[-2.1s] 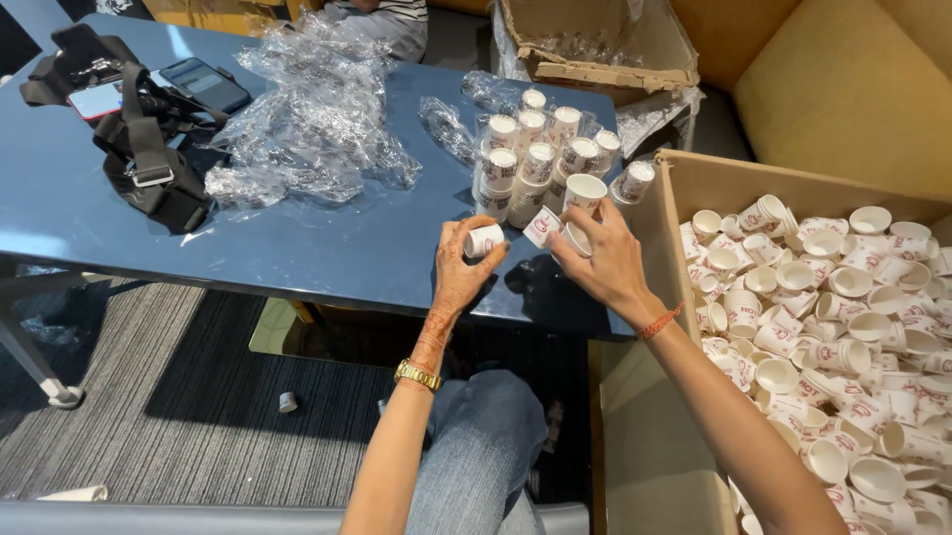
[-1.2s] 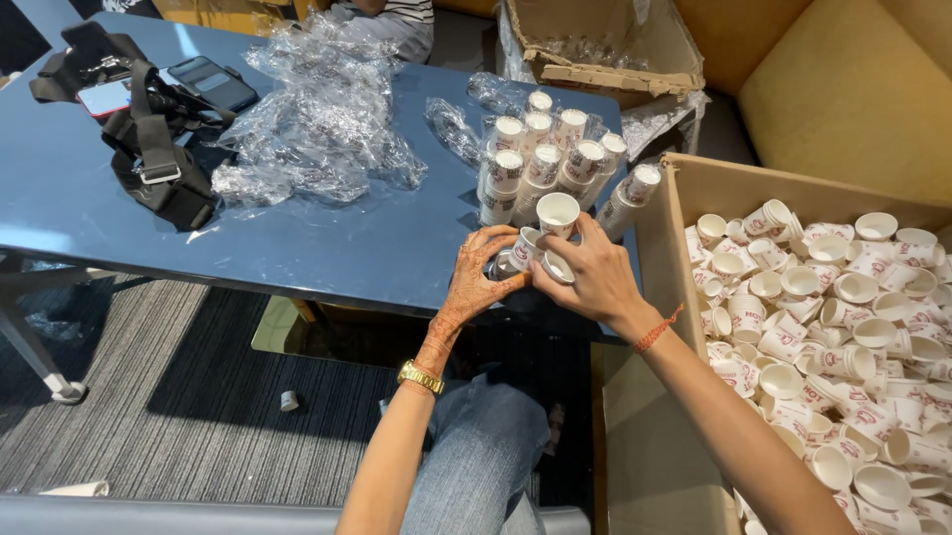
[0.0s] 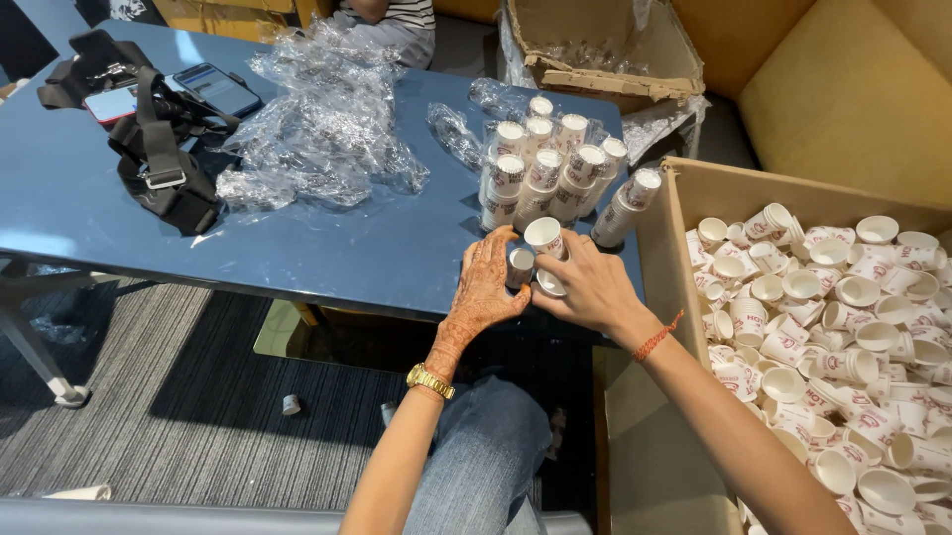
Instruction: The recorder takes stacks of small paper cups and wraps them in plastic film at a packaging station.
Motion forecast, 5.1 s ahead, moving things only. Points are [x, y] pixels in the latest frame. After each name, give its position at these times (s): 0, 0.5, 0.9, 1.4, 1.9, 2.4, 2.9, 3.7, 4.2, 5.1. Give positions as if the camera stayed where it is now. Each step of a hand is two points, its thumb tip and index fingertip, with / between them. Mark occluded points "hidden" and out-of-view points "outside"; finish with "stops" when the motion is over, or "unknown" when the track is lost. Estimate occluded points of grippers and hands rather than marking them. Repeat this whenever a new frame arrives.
small white paper cup: [544, 238] [550, 245] [536, 256] [546, 263] [551, 270] [539, 261] [515, 240] [524, 261] stops
small white paper cup: [550, 282] [567, 273] [579, 266] hidden hidden hidden hidden hidden [551, 298] [559, 251]
left hand: [526, 285]/[514, 239] [528, 268]/[523, 238] [529, 279]/[524, 232] [527, 288]/[521, 239] [538, 285]/[525, 225] [533, 282]/[534, 237] [507, 258]/[508, 228] [534, 272]/[522, 237] [536, 283]/[522, 247] [536, 281]/[517, 255]
right hand: [534, 294]/[540, 262] [560, 302]/[564, 269] [556, 290]/[553, 257] [548, 300]/[539, 274] [521, 271]/[553, 244] [516, 273]/[549, 237] [522, 273]/[544, 244] [533, 290]/[549, 234] [540, 313]/[539, 242] [547, 265]/[569, 252]

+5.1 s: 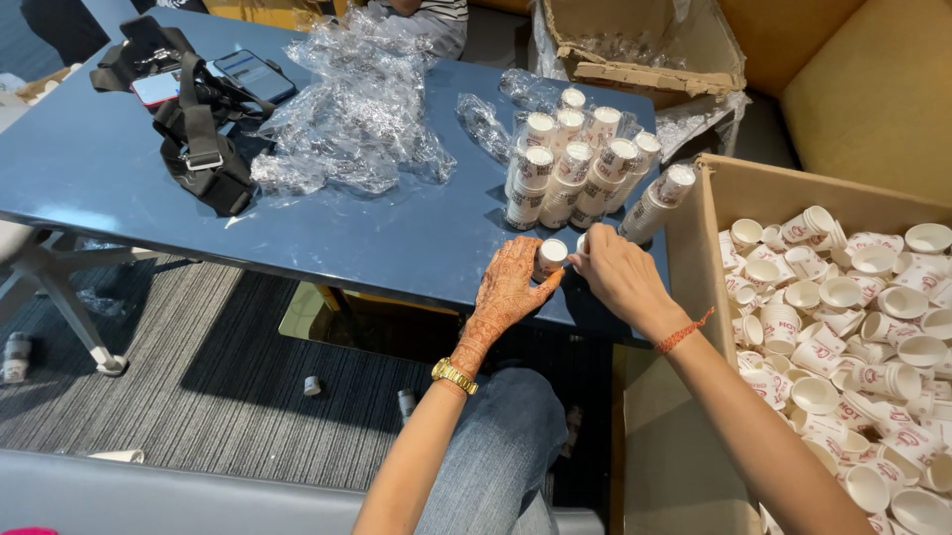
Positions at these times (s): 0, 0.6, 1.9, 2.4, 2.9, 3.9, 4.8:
small white paper cup: [585, 245] [583, 231] [582, 233] [551, 250] [548, 257] hidden hidden
small white paper cup: hidden [574, 266] [574, 266] [582, 263] [589, 259] [547, 255] [548, 263]
right hand: [572, 259]/[594, 247] [569, 240]/[596, 213] [577, 239]/[592, 210] [554, 263]/[558, 229] [592, 268]/[586, 234] [565, 249]/[578, 224] [718, 296]/[758, 283]

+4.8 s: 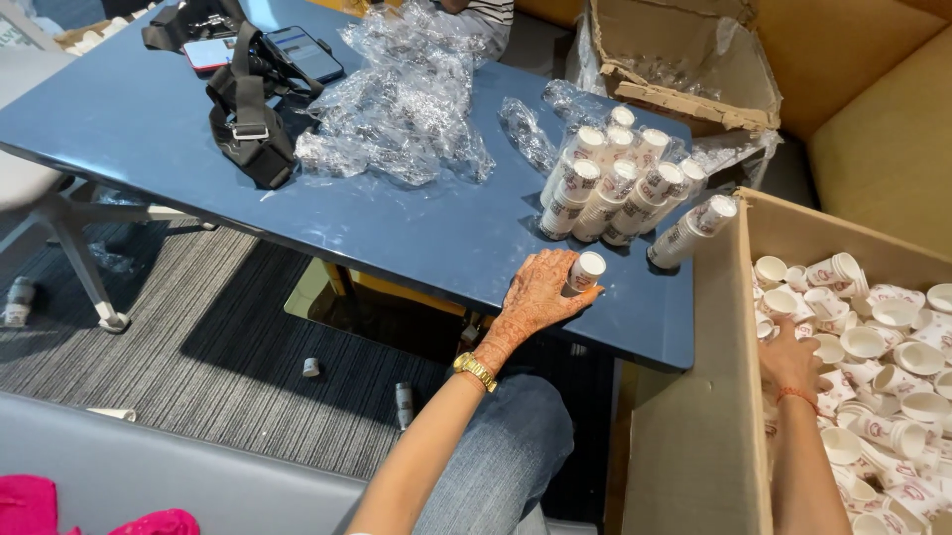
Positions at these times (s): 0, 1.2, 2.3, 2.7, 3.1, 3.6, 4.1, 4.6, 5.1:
right hand: [739, 325]/[779, 318] [736, 330]/[756, 325] [767, 319]/[777, 330] [770, 321]/[793, 312] [740, 314]/[758, 269] [760, 318]/[771, 284] [750, 309]/[755, 292] [760, 310]/[774, 301] [770, 310]/[765, 301]

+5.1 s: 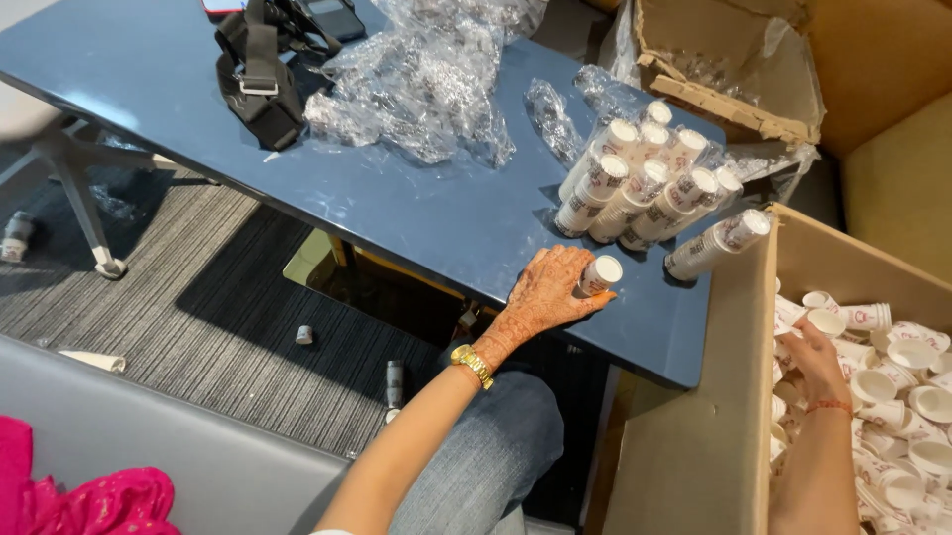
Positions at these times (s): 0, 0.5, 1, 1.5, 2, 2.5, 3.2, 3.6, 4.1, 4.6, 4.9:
handful of white paper cups: [788, 317] [785, 316] [797, 322] [867, 317] [678, 254] [645, 261] [644, 284] stops
right hand: [783, 332]/[779, 323] [782, 331]/[777, 317] [795, 329]/[798, 326] [869, 313]/[874, 296] [680, 264]/[696, 240] [625, 277]/[650, 238] [683, 264]/[691, 259] [842, 320]/[846, 300] [747, 306]/[759, 292] [744, 302]/[733, 316] [745, 307]/[744, 321]

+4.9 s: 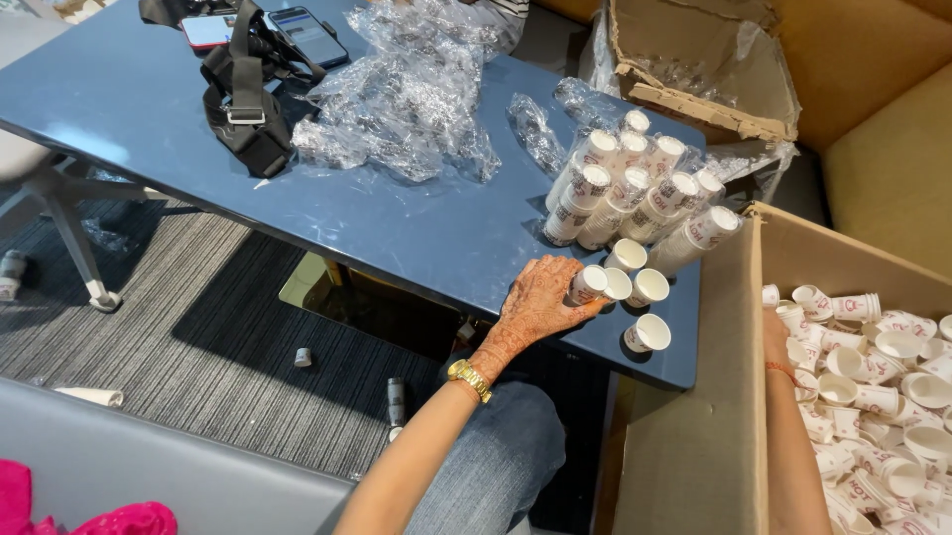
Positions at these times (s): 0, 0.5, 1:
right hand: [739, 304]/[738, 318] [733, 304]/[737, 306] [732, 308]/[735, 294]

